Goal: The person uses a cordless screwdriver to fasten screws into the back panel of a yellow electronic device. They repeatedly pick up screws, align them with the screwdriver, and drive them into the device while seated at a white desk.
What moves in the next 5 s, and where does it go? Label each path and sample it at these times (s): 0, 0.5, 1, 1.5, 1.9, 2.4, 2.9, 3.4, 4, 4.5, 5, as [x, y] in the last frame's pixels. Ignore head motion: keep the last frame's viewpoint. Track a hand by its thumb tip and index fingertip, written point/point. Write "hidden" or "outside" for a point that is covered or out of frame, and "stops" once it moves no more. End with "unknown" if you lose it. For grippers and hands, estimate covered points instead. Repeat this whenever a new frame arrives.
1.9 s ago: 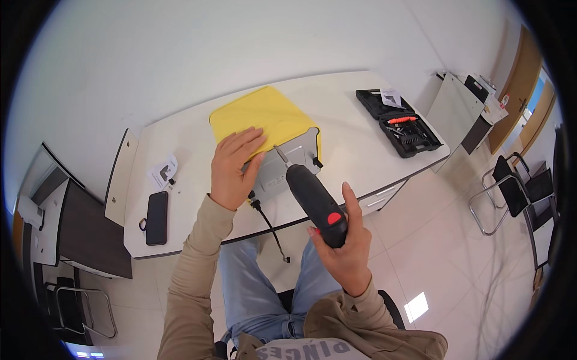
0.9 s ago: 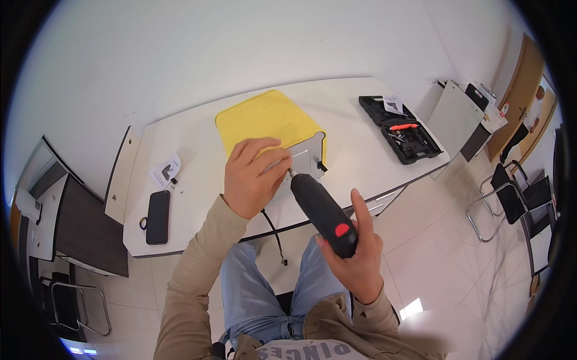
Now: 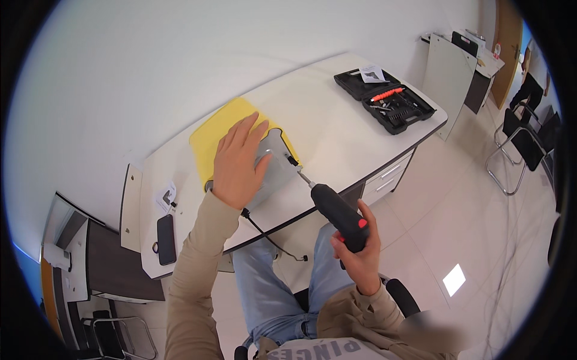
black and red cordless screwdriver: [340, 216] [357, 213] [353, 213] [357, 217] [357, 217] [351, 220] stops
left hand: [266, 155]/[266, 124] [281, 162]/[279, 132] [178, 222]/[175, 216] [173, 206]/[171, 200] [178, 204]/[177, 199] [177, 207]/[173, 201] [178, 203]/[173, 199] [178, 206]/[174, 198] [179, 204]/[175, 199] stops
right hand: [333, 241]/[358, 201] [346, 237]/[372, 202] [346, 235]/[365, 203] [347, 241]/[372, 206] [347, 241]/[372, 207] [343, 244]/[366, 210] [342, 248]/[367, 211] [341, 247]/[365, 212] stops

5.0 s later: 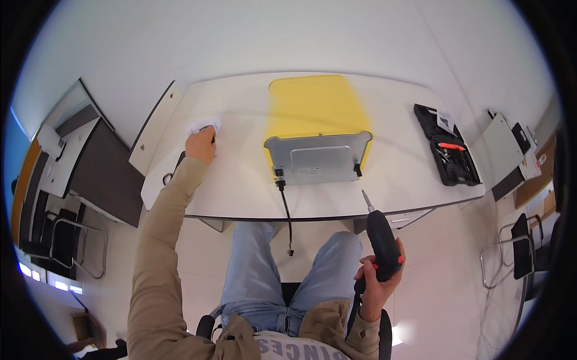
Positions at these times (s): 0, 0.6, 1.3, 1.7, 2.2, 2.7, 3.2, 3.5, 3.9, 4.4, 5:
black and red cordless screwdriver: [383, 244] [350, 257] [335, 263] [330, 264] [330, 265] [330, 264] [331, 258] [336, 256] [337, 255] [336, 255] [341, 253]
small black rubber foot: [213, 139] [265, 199] [280, 206] [275, 209] [276, 212] [277, 210] [230, 164] [234, 164] [227, 165] stops
left hand: [212, 142]/[211, 136] [262, 207]/[261, 192] [279, 211]/[281, 200] [275, 217]/[279, 205] [278, 222]/[280, 211] [278, 219]/[281, 208] [235, 166]/[238, 161] [239, 163]/[241, 159] [211, 147]/[211, 142] [210, 157]/[211, 156] [246, 213]/[252, 207]
right hand: [364, 263]/[396, 239] [337, 283]/[364, 245] [324, 290]/[351, 250] [319, 290]/[345, 249] [319, 290]/[345, 250] [319, 290]/[345, 249] [321, 282]/[344, 247] [324, 279]/[348, 245] [324, 279]/[349, 245] [323, 282]/[348, 245] [326, 277]/[363, 244]

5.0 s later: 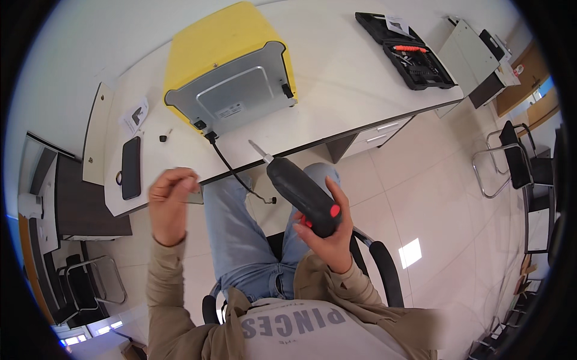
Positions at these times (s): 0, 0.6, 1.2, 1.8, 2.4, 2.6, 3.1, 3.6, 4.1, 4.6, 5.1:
black and red cordless screwdriver: [302, 193] [294, 204] [305, 212] [306, 212] [324, 179] [322, 166] [322, 157] [321, 156] [326, 153] [326, 150] [326, 148]
small silver screw: hidden [242, 168] [248, 159] [248, 159] [291, 117] [292, 105] [290, 101] [290, 100] [289, 99] [288, 99] [292, 96]
left hand: [186, 182]/[190, 172] [229, 173]/[236, 165] [235, 159]/[243, 158] [235, 161]/[248, 161] [282, 120]/[290, 117] [287, 106]/[293, 104] [284, 103]/[291, 100] [285, 103]/[293, 100] [284, 102]/[290, 100] [283, 102]/[292, 100] [255, 114]/[253, 99]
right hand: [294, 226]/[326, 176] [294, 228]/[338, 193] [301, 242]/[342, 192] [301, 241]/[341, 191] [313, 206]/[354, 168] [310, 190]/[354, 157] [310, 181]/[354, 146] [314, 182]/[353, 143] [316, 177]/[358, 136] [317, 175]/[360, 133] [319, 173]/[359, 131]

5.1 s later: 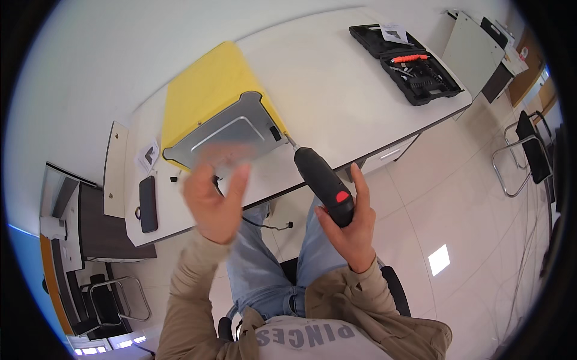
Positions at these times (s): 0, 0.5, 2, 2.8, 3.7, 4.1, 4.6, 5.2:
black and red cordless screwdriver: [324, 184] [330, 177] [320, 180] [321, 180] [317, 182] [315, 183] [318, 182] [343, 209]
left hand: [243, 165]/[241, 150] [270, 90]/[251, 70] [267, 93]/[245, 74] unknown
right hand: [318, 210]/[356, 164] [325, 201]/[359, 157] [319, 203]/[352, 160] [316, 205]/[354, 160] [315, 204]/[349, 163] [315, 205]/[345, 164] [316, 204]/[348, 163] [335, 231]/[369, 195]

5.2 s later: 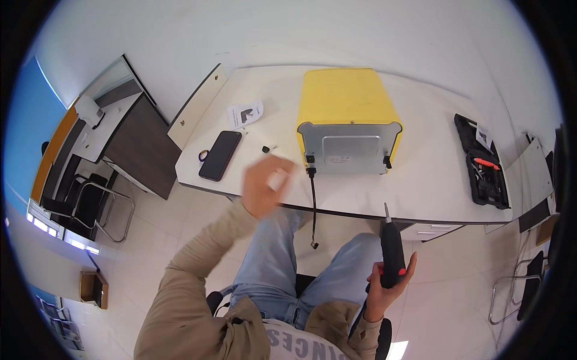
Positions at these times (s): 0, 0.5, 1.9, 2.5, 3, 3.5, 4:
black and red cordless screwdriver: [391, 253] [378, 258] [366, 271] [364, 270] stops
small silver screw: [247, 133] hidden [349, 211] [345, 213] [343, 213] [346, 213] [354, 208]
left hand: [292, 176]/[293, 169] [249, 132]/[248, 131] [338, 205]/[346, 210] [335, 206]/[345, 210] [335, 203]/[346, 206] [337, 204]/[343, 208] [345, 201]/[353, 203]
right hand: [375, 267]/[415, 252] [363, 273]/[403, 256] [350, 290]/[399, 265] [349, 289]/[397, 263] [347, 288]/[394, 263] stops

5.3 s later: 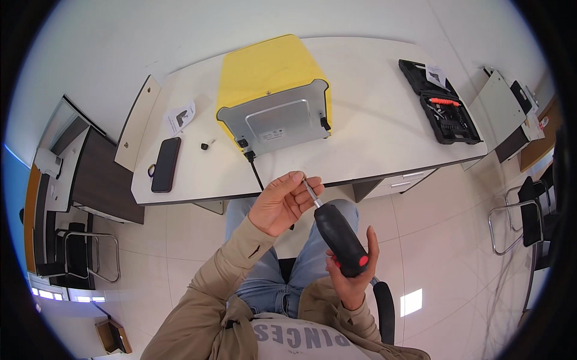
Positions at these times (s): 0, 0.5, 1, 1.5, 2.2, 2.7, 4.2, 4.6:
black and red cordless screwdriver: [340, 238] [342, 233] [348, 188] [347, 182] [349, 177] [349, 171] [354, 173] [355, 174]
small silver screw: [304, 175] [310, 171] [324, 125] [324, 122] [323, 121] [322, 121] hidden hidden
left hand: [291, 175]/[301, 178] [299, 167]/[309, 170] [317, 127]/[327, 125] [317, 124]/[328, 124] [317, 122]/[329, 127] [307, 148]/[317, 157] [296, 97]/[283, 75] [296, 96]/[286, 73]
right hand: [329, 260]/[371, 227] [331, 254]/[374, 222] [336, 214]/[379, 181] [331, 204]/[379, 174] [332, 200]/[383, 169] [336, 197]/[382, 160] [338, 196]/[387, 163] [340, 195]/[387, 163]

